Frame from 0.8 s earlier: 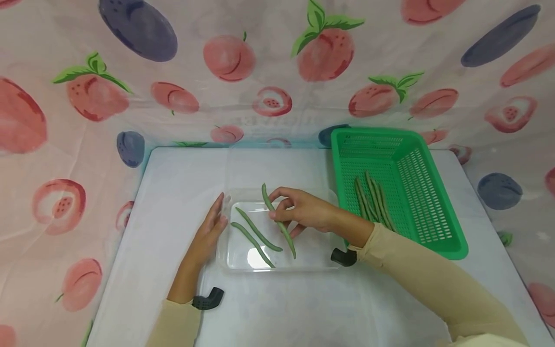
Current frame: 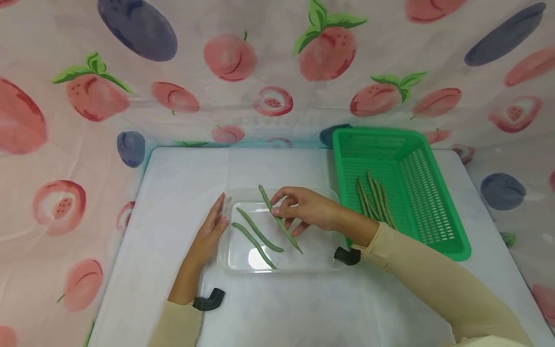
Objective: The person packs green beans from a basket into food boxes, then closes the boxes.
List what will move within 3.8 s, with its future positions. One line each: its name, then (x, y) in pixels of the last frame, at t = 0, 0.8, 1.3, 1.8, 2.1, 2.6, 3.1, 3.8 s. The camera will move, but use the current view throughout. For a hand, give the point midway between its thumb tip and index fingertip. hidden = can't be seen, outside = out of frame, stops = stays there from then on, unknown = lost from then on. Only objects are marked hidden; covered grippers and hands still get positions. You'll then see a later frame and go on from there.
green bean: (279, 221) (272, 237) stops
right hand: (273, 209) (304, 188) (357, 165) (378, 166) (383, 168) (382, 174) (382, 179) (376, 185)

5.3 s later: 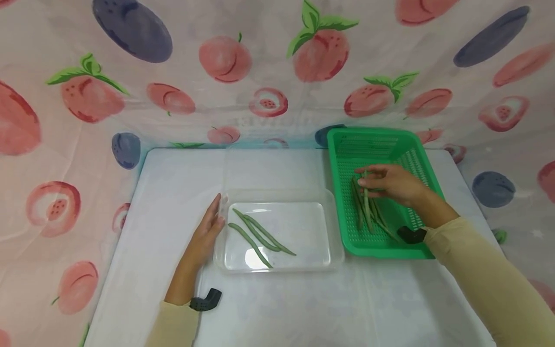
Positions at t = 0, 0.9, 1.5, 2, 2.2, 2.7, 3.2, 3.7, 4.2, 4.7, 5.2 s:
green bean: (367, 200) (346, 197) (333, 201) (324, 200) (319, 200) (305, 203) (296, 206) (292, 209) (287, 212) (281, 215) (287, 220)
right hand: (359, 177) (340, 178) (328, 187) (319, 187) (314, 187) (298, 191) (289, 195) (284, 197) (279, 200) (275, 198) (280, 196)

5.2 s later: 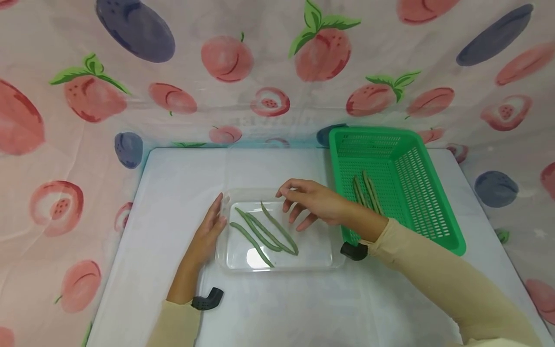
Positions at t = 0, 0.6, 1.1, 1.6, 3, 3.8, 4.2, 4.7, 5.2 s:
right hand: (282, 195) (313, 175) (353, 162) (375, 164) (370, 180) (368, 186) (373, 190) (374, 186) (365, 176)

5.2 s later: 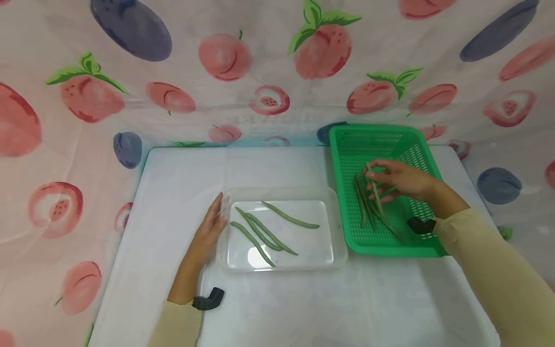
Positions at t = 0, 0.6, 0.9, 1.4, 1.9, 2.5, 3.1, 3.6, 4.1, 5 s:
green bean: (376, 194) (360, 191) (354, 194) (345, 197) (338, 200) (322, 199) (308, 205) (300, 209) (294, 209) (293, 210)
right hand: (366, 174) (351, 176) (347, 183) (337, 180) (329, 183) (314, 183) (299, 189) (291, 192) (285, 193) (284, 193)

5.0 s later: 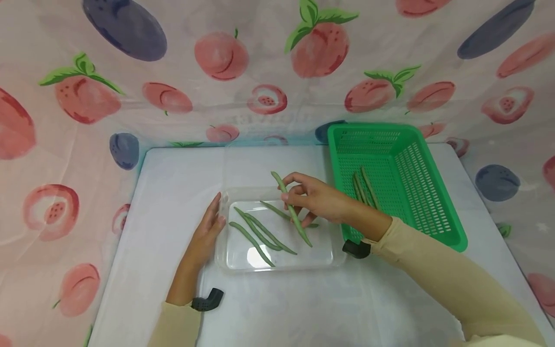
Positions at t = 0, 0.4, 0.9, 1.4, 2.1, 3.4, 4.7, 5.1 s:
green bean: (291, 209) (276, 221) (268, 233) stops
right hand: (282, 193) (281, 195) (295, 189) (333, 171) (371, 162) (366, 175) (361, 185) (362, 179)

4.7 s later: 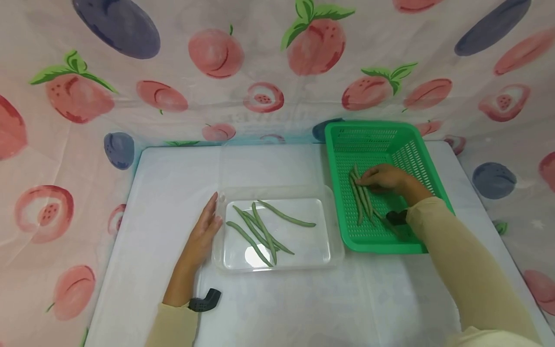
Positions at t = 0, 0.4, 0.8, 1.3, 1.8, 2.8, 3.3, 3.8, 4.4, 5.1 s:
green bean: (365, 191) (365, 188) (359, 186) (359, 187) (354, 190) (337, 197) (329, 200) (319, 204) (306, 209) (293, 209)
right hand: (358, 183) (360, 177) (353, 172) (355, 173) (347, 181) (330, 189) (322, 191) (312, 193) (298, 197) (286, 199)

